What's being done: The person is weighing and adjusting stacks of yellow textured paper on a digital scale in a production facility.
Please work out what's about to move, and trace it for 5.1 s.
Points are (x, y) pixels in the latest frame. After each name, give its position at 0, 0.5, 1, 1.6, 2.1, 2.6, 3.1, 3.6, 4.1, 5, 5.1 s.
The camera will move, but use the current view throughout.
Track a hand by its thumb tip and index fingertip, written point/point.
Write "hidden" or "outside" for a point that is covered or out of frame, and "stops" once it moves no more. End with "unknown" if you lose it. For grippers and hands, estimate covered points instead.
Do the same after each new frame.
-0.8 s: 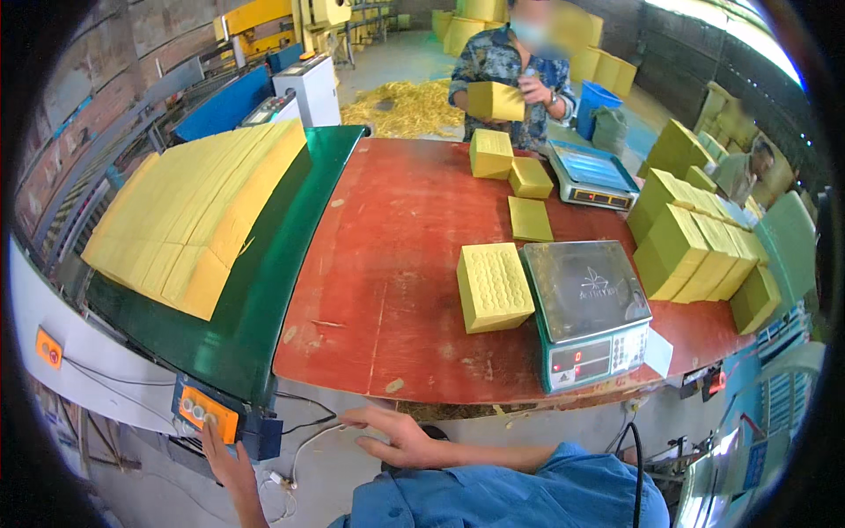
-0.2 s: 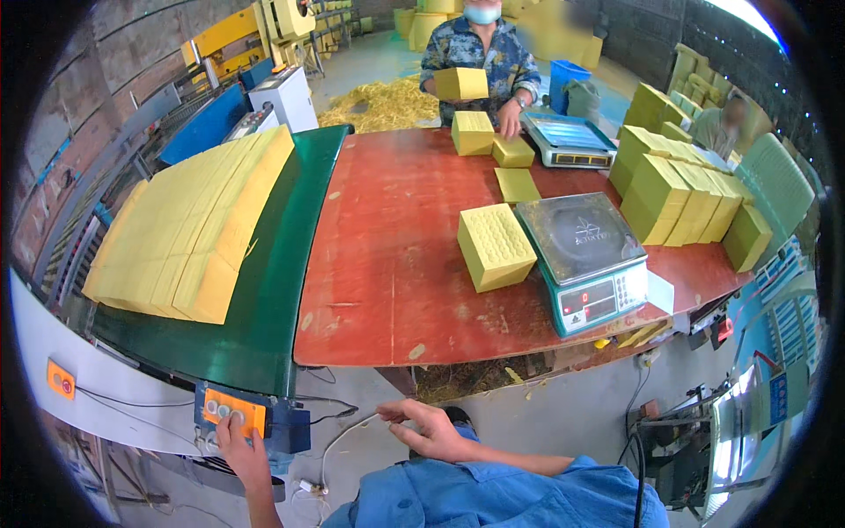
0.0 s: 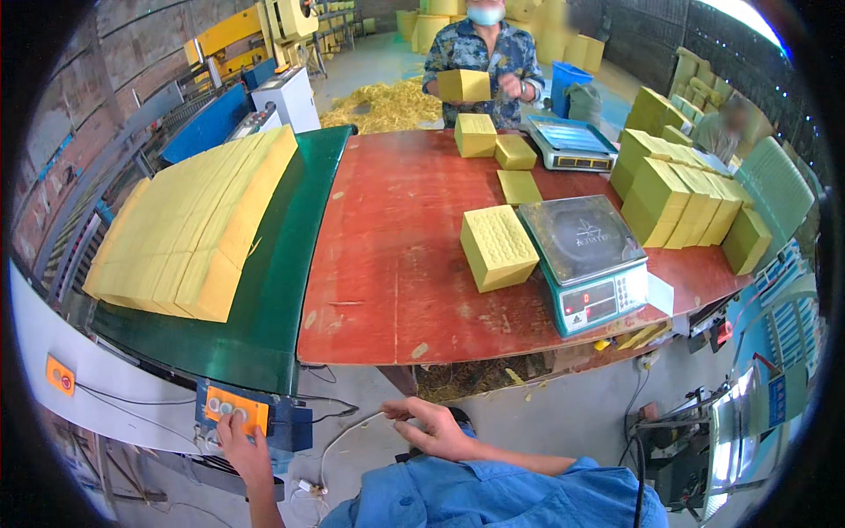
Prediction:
stack of yellow textured paper: (499, 247) (499, 247) (499, 247) (499, 247) (499, 247) (499, 247) (499, 247) (499, 247) (499, 247) (511, 312) (515, 321)
left hand: (255, 432)/(237, 413) (260, 437)/(239, 415) (260, 435)/(238, 413) (259, 433)/(238, 410) (261, 432)/(240, 411) (258, 434)/(237, 411) (255, 434)/(236, 411) (253, 432)/(237, 413) (259, 391)/(243, 370) (491, 290)/(483, 278) (493, 301)/(486, 278)
right hand: (399, 425)/(388, 406) (390, 430)/(376, 413) (383, 440)/(370, 421) (380, 444)/(366, 427) (377, 446)/(365, 428) (376, 448)/(363, 431) (373, 451)/(359, 433) (384, 451)/(370, 433) (461, 414)/(448, 394) (529, 374)/(515, 372) (527, 367)/(509, 372)

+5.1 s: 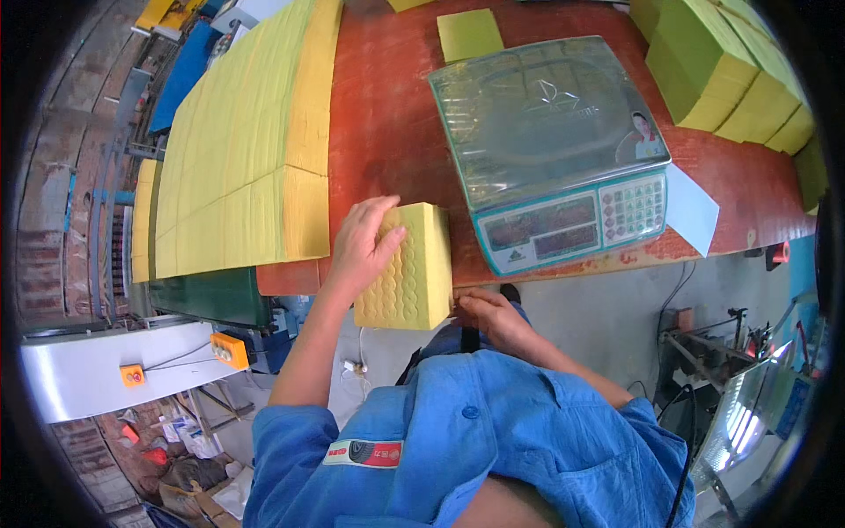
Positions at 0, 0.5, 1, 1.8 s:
stack of yellow textured paper: (403, 267) (395, 289) (421, 277) (686, 193)
left hand: (395, 226)/(387, 196) (373, 307)/(379, 289) (394, 335)/(353, 244) (649, 241)/(631, 212)
right hand: (463, 300)/(449, 298) (438, 317)/(438, 294) (454, 304)/(450, 272) (673, 237)/(683, 203)

